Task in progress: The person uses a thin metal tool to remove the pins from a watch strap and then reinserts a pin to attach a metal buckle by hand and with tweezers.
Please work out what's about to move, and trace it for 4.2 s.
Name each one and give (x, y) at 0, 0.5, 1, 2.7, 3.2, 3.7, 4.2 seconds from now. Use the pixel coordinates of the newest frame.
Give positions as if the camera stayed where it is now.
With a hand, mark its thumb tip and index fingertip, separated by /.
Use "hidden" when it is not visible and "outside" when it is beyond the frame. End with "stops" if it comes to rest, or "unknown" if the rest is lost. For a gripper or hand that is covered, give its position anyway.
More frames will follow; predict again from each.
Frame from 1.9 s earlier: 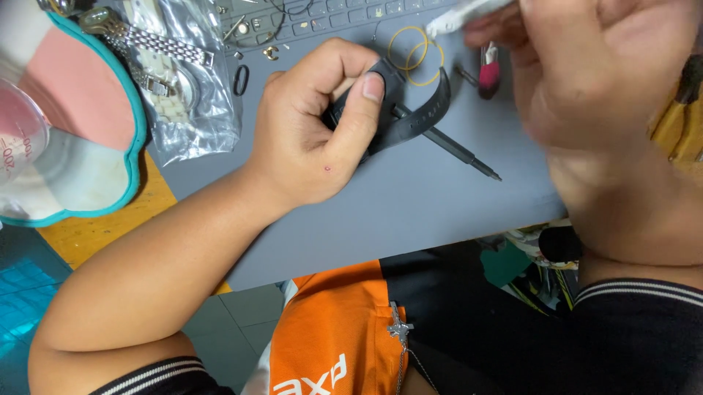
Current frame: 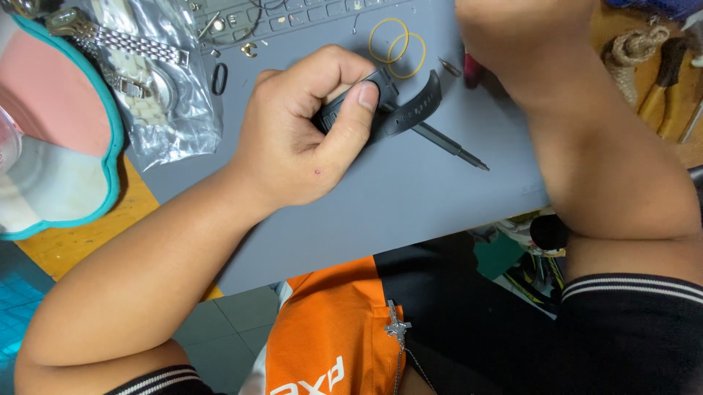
black wristwatch: (368, 108) (365, 113) (350, 114) (354, 113) (356, 119) (357, 127) (353, 129)
metal tweezers: hidden hidden (448, 33) (494, 11) hidden hidden hidden
thin metal spring bar pin: hidden hidden hidden (373, 120) (371, 137) (373, 142) (375, 136)
left hand: (365, 88)/(364, 103) (364, 91)/(362, 106) (341, 68)/(339, 86) (347, 95)/(341, 110) (339, 118)/(342, 121) (345, 126)/(346, 131) (348, 115)/(357, 114)

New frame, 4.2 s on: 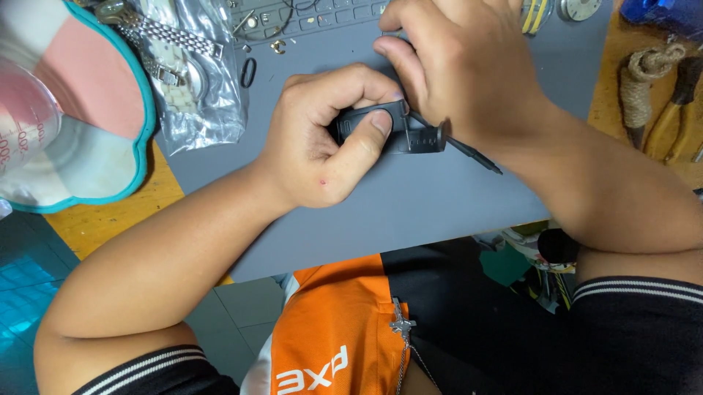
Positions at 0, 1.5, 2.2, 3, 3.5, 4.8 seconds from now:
black wristwatch: (387, 127) (403, 150) (404, 153) (404, 159) (407, 153) (402, 143)
thin metal spring bar pin: (408, 136) (403, 139) (398, 144) (404, 153) (414, 146) (425, 153)
left hand: (383, 114)/(391, 113) (384, 115)/(404, 100) (385, 127)/(403, 105) (392, 138)/(409, 116) (407, 163)/(423, 110) (426, 181)/(435, 111)
right hand: (384, 38)/(398, 33) (378, 57)/(373, 46) (374, 53)/(381, 59) (377, 65)/(375, 58) (425, 36)/(436, 33) (459, 128)/(443, 136)

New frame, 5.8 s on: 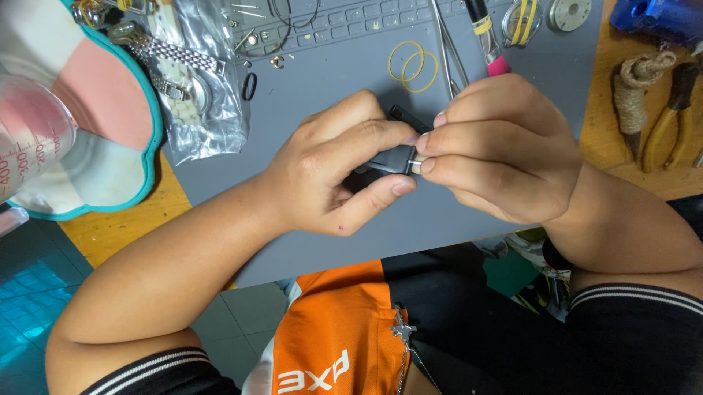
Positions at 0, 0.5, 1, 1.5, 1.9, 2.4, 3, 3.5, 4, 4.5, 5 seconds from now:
black wristwatch: (387, 162) (391, 153) (393, 132) (388, 150) (387, 151) (385, 160) (390, 162) (384, 156) (384, 163) (372, 164) (369, 167)
metal buckle frame: outside outside outside outside (440, 15) (464, 106) (454, 107) (435, 101) (471, 108) (470, 109) (452, 122)
small metal buckle tongue: (416, 162) (422, 151) (416, 129) hidden hidden hidden hidden hidden hidden hidden hidden
thin metal spring bar pin: (410, 162) (416, 150) (407, 128) (396, 143) (389, 139) (393, 152) (396, 151) (399, 149) (394, 153) (388, 157) (382, 161)
left hand: (407, 180)/(414, 141) (414, 172)/(413, 118) (411, 152)/(406, 103) (403, 164)/(393, 119) (397, 161)/(390, 130) (402, 175)/(406, 145) (389, 170)/(408, 139) (388, 166)/(409, 127) (382, 155)/(397, 146) (386, 174)/(390, 157) (382, 177)/(372, 141)
right hand: (436, 152)/(424, 160) (434, 152)/(431, 149) (455, 111)/(472, 79) outside (442, 25)/(472, 32) (465, 97)/(493, 105) (455, 103)/(485, 110) (437, 110)/(441, 96) (464, 99)/(468, 92) (475, 96)/(489, 103) (455, 136)/(475, 121)

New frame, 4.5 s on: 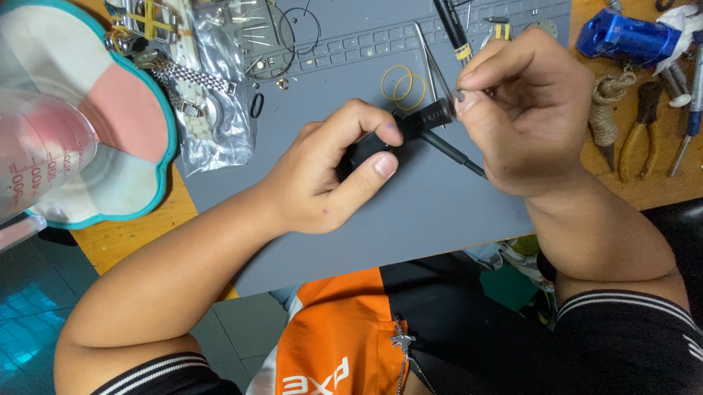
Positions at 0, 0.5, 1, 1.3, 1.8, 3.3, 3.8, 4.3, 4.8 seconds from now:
metal buckle frame: (460, 98) (445, 108) (437, 126) (442, 127) (414, 135) (413, 128) (409, 125) (410, 126) (408, 134)
thin metal spring bar pin: (390, 139) (384, 142) (390, 138) (392, 134) (389, 131) (399, 129) (398, 127) (399, 131) hidden
left hand: (388, 154)/(392, 141) (385, 155)/(376, 124) (389, 151)/(375, 137) (389, 149)/(379, 130) (385, 145)/(378, 120) (390, 139)/(382, 112) (391, 140)/(383, 111) (389, 148)/(383, 111) (396, 154)/(393, 130)
right hand: (465, 88)/(476, 92) (448, 122)/(465, 107) (435, 139)/(447, 125) (432, 143)/(457, 100) (409, 152)/(419, 112) (409, 145)/(414, 107) (408, 140)/(411, 106) (412, 142)/(415, 107) (412, 135)/(413, 120)

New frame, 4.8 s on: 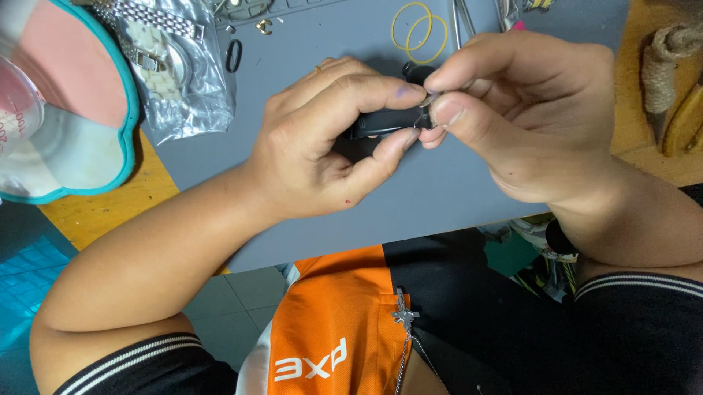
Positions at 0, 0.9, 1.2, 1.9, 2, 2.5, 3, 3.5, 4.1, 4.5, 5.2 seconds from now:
black wristwatch: (387, 121) (386, 111) (386, 107) (383, 105) (384, 106) (385, 118) (386, 122) (384, 122) (380, 111) (379, 115) (378, 117)
metal buckle frame: (431, 102) (433, 98) (438, 93) (438, 97) (444, 88) (438, 95) (434, 103) (434, 106) (431, 105) (431, 109) (429, 111)
small metal buckle tongue: (415, 104) (421, 109) (420, 105) (416, 98) (418, 96) (418, 115) (416, 122) (415, 122) (411, 104) (407, 111) (409, 113)
left hand: (414, 131)/(412, 98) (409, 122)/(410, 83) (411, 119)/(407, 77) (410, 116)/(398, 70) (409, 117)/(400, 71) (424, 148)/(391, 95) (426, 150)/(393, 100) (425, 148)/(392, 99) (420, 132)/(405, 76) (413, 140)/(404, 85) (408, 137)/(409, 84)
right hand: (435, 103)/(438, 82) (439, 84)/(449, 71) (441, 87)/(445, 60) (440, 102)/(456, 75) (449, 92)/(463, 62) (445, 85)/(452, 60) (441, 98)/(443, 69) (437, 102)/(442, 71) (435, 120)/(436, 87) (436, 119)/(431, 118) (429, 124)/(429, 120)

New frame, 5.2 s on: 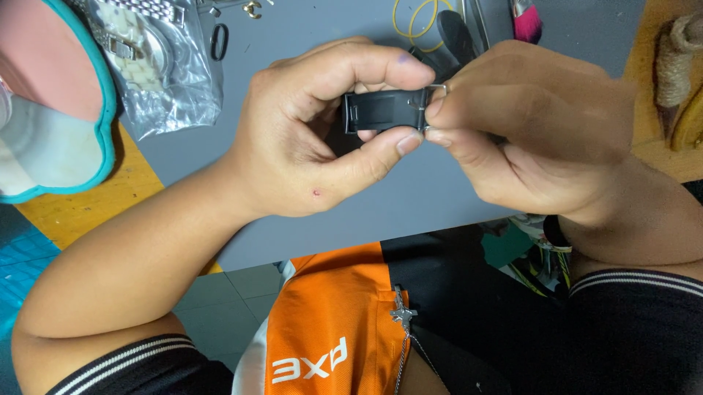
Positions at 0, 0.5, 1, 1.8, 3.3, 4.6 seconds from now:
black wristwatch: (384, 111) (389, 116) (386, 119) (385, 109) (358, 118) (411, 111)
metal buckle frame: (439, 104) (443, 113) (442, 114) (436, 101) outside (352, 43)
small metal buckle tongue: (418, 106) (418, 116) (417, 117) (416, 104) hidden (341, 48)
left hand: (417, 132)/(419, 75) (417, 144)/(418, 85) (414, 146)/(417, 91) (410, 138)/(417, 87) (249, 7)/(259, 27) (349, 93)/(368, 21)
right hand: (440, 118)/(439, 114) (436, 123)/(436, 132) (433, 120)/(431, 134) (436, 89)/(431, 116) (441, 113)/(438, 51) (528, 93)/outside

